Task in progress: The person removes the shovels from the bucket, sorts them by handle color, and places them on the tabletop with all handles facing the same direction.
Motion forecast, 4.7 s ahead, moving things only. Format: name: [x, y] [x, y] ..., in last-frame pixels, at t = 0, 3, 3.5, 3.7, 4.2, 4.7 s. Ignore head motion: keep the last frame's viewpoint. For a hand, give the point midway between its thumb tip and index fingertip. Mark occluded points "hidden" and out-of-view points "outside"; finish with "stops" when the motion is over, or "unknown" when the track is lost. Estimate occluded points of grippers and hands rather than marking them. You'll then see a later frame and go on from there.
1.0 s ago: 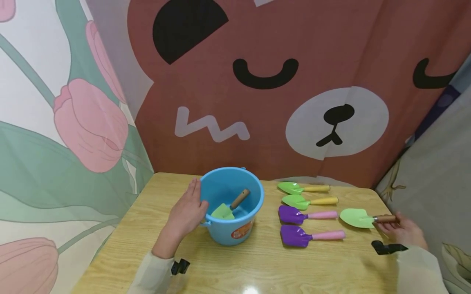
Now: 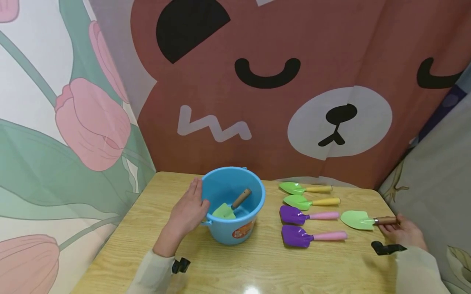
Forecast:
light green shovel with wooden handle: [369, 221] [352, 222] stops
right hand: [405, 218] [407, 203] unknown

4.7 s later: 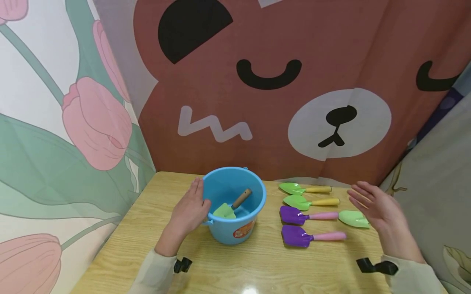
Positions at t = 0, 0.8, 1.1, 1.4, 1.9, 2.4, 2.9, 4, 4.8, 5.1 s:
right hand: [361, 181] [343, 174] [338, 173] [332, 171] [326, 168] [318, 167] [312, 164] [299, 159] [286, 160] [279, 161]

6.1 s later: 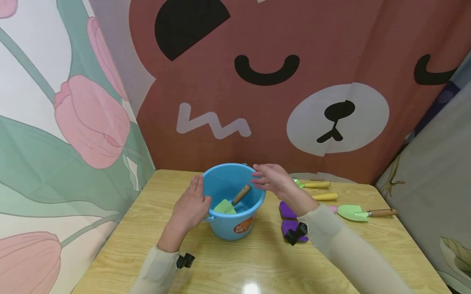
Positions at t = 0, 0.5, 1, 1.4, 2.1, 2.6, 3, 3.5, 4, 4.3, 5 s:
right hand: [257, 167] [249, 173] [246, 174] [243, 176] [241, 180] [242, 177] [242, 175] [239, 175] [235, 174] [233, 173] [225, 180]

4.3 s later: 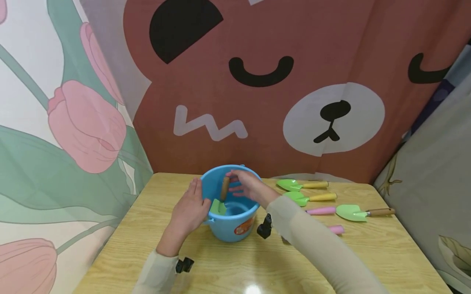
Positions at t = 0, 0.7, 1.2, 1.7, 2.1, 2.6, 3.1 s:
light green shovel with wooden handle: [222, 200] [220, 202] [221, 202] [223, 196] [226, 190] [237, 178] hidden
right hand: [230, 174] [222, 181] [219, 182] [224, 172] [231, 163] [248, 151] unknown

